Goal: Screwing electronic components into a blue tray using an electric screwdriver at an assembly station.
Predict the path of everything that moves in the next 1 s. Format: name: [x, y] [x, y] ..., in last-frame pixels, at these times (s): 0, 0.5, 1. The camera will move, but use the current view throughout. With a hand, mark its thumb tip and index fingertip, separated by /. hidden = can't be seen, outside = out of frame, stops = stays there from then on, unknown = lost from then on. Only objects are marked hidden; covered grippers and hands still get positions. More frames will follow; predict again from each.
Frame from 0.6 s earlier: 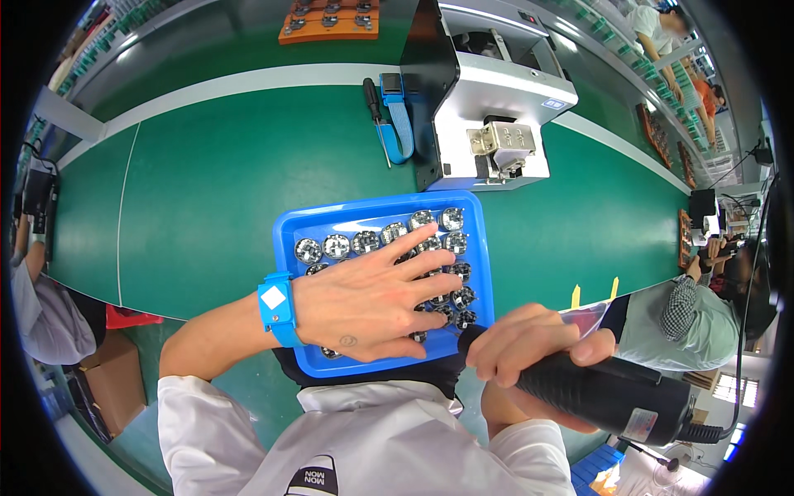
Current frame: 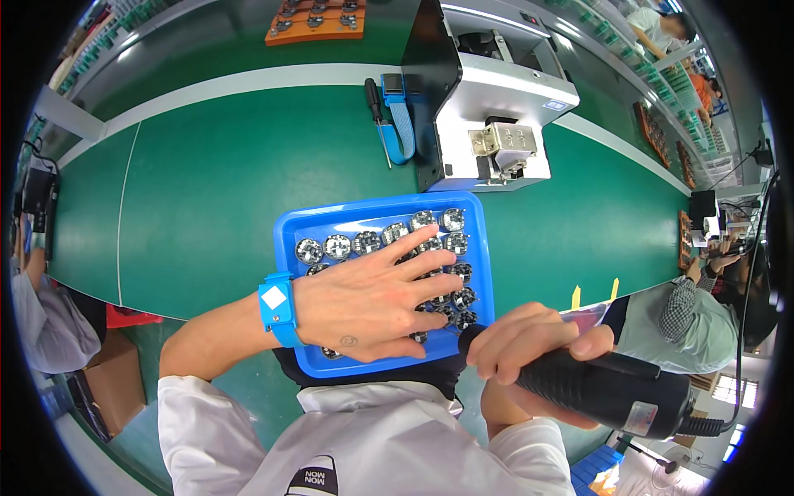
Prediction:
black electric screwdriver: [593, 386] [582, 381] [544, 437]
right hand: [587, 440]/[579, 343] [586, 437]/[573, 336] [498, 423]/[482, 387]

